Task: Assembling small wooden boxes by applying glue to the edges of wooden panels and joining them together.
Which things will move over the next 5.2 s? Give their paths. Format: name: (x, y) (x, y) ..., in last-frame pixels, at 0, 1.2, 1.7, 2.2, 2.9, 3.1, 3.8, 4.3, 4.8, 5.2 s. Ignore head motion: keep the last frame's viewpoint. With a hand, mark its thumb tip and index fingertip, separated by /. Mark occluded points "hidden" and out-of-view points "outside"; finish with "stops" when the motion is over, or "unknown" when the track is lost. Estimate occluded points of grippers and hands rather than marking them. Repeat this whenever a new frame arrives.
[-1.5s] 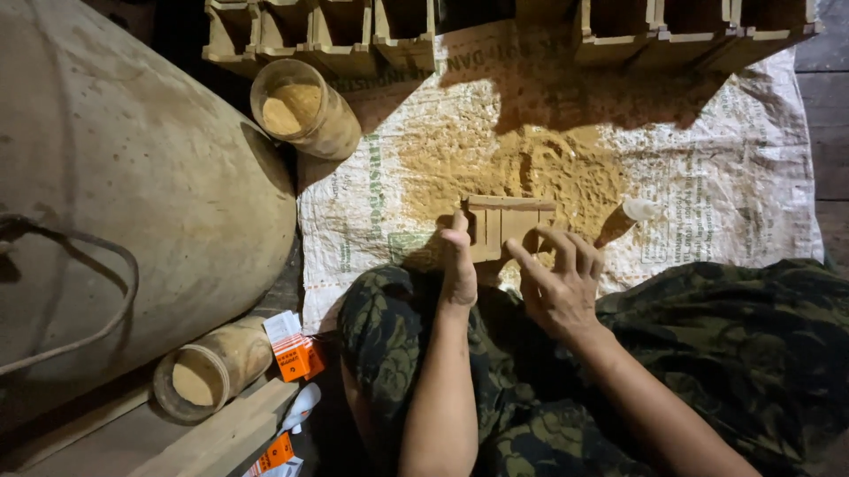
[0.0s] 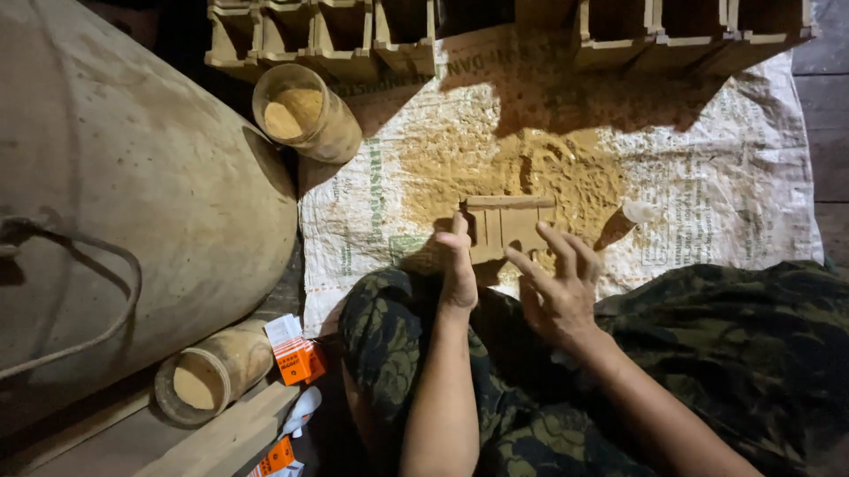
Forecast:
small white glue bottle: (639, 212) (639, 212) (655, 229) (588, 233) (567, 250) (534, 265) (509, 277) stops
left hand: (450, 230)/(467, 198) (437, 241)/(453, 209) (432, 228)/(454, 198) (446, 235)/(464, 210) (436, 235)/(454, 206) (430, 230)/(454, 196) (430, 227)/(459, 194) (434, 231)/(466, 200) (430, 234)/(469, 192) (437, 233)/(469, 198)
right hand: (526, 274)/(507, 255) (629, 222)/(677, 208) (634, 214)/(646, 214) (535, 247)/(568, 239) (556, 265)/(572, 233) (531, 275)/(537, 259) (519, 274)/(516, 268) (518, 278)/(512, 266) (514, 280)/(508, 272) (512, 278)/(508, 273)

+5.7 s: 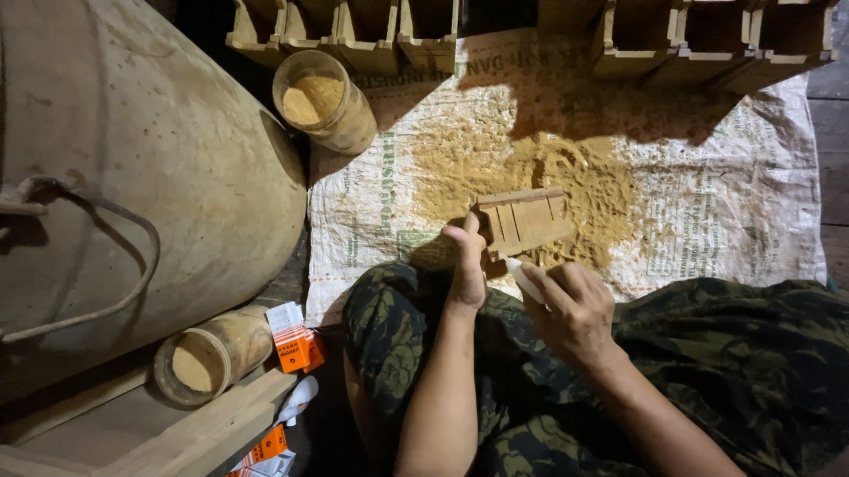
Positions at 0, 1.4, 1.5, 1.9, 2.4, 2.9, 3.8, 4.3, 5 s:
small wooden box: (523, 223) (522, 222) (522, 222) (521, 224) (520, 224) (521, 223) (516, 227) (504, 230) (521, 243)
small white glue bottle: (525, 280) (553, 271) (557, 271) (565, 267) (576, 265) (585, 261) (660, 226) (673, 225) (673, 225)
left hand: (445, 231)/(476, 201) (445, 237)/(473, 210) (445, 238)/(473, 209) (445, 236)/(471, 208) (443, 233)/(475, 205) (444, 234)/(475, 201) (498, 241)/(471, 221) (491, 237)/(466, 222) (507, 243)/(473, 227)
right hand: (524, 284)/(525, 274) (554, 270)/(555, 265) (554, 269)/(556, 265) (564, 264)/(565, 261) (576, 259)/(576, 259) (583, 258)/(585, 256) (660, 238)/(676, 224) (600, 248)/(599, 236) (586, 236)/(590, 226)

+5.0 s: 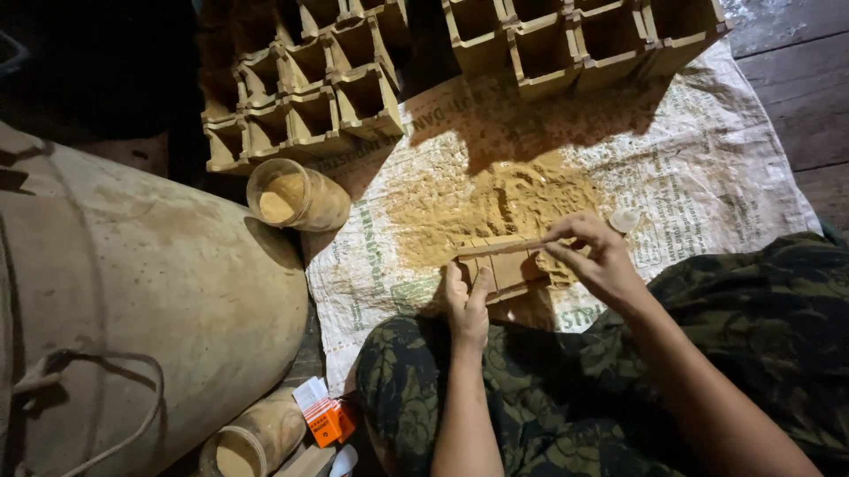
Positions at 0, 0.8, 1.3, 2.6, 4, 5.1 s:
small white glue bottle: (624, 220) (624, 220) (624, 220) (624, 220) (633, 222) (516, 269)
right hand: (543, 253)/(544, 242) (531, 251)/(536, 238) (533, 245)/(530, 234) (562, 235)/(566, 233) (630, 233)/(630, 221) (530, 271)/(524, 265)

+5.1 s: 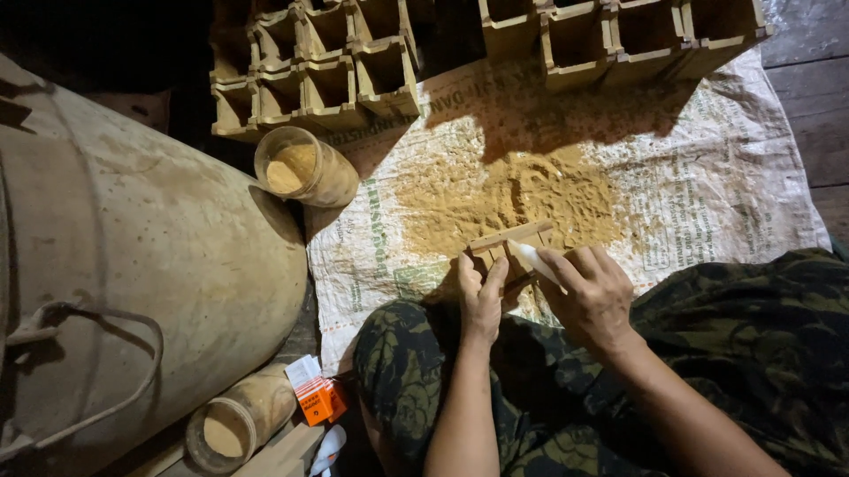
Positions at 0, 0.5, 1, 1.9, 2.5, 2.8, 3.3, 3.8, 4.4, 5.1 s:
small wooden box: (512, 256) (512, 255) (511, 255) (512, 256) (512, 258) (475, 248) (446, 255) (484, 244) (495, 256) (504, 259)
small white glue bottle: (535, 260) (536, 262) (534, 262) (550, 260) (565, 257) (607, 234) (629, 228) stops
left hand: (499, 260)/(463, 257) (503, 260)/(460, 256) (506, 260)/(462, 254) (496, 265)/(469, 253) (490, 268)/(473, 256) (475, 260)/(456, 241) (451, 254)/(442, 269) (475, 285)/(472, 284) (511, 285)/(471, 241) (525, 291)/(472, 224)
right hand: (547, 264)/(542, 257) (544, 270)/(543, 259) (542, 266)/(539, 260) (556, 265)/(554, 258) (574, 261)/(571, 255) (599, 245)/(616, 235) (620, 231)/(635, 225) (645, 247)/(664, 217) (545, 221)/(538, 207) (549, 213)/(550, 213)

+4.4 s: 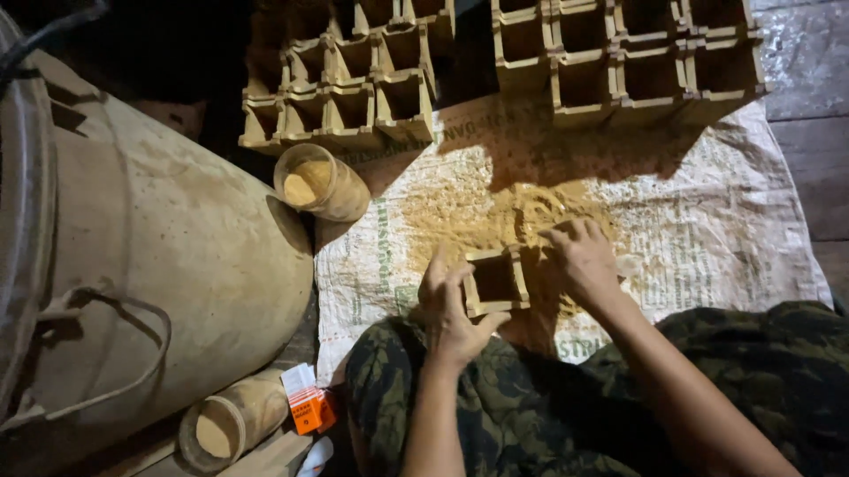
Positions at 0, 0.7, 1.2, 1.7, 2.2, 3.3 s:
left hand: (509, 311)/(472, 265) (522, 318)/(475, 248) (513, 318)/(468, 250) stops
right hand: (549, 252)/(543, 238) (553, 244)/(554, 245) (533, 266)/(530, 257) (531, 261)/(529, 253) (546, 233)/(543, 223) (550, 226)/(553, 223)

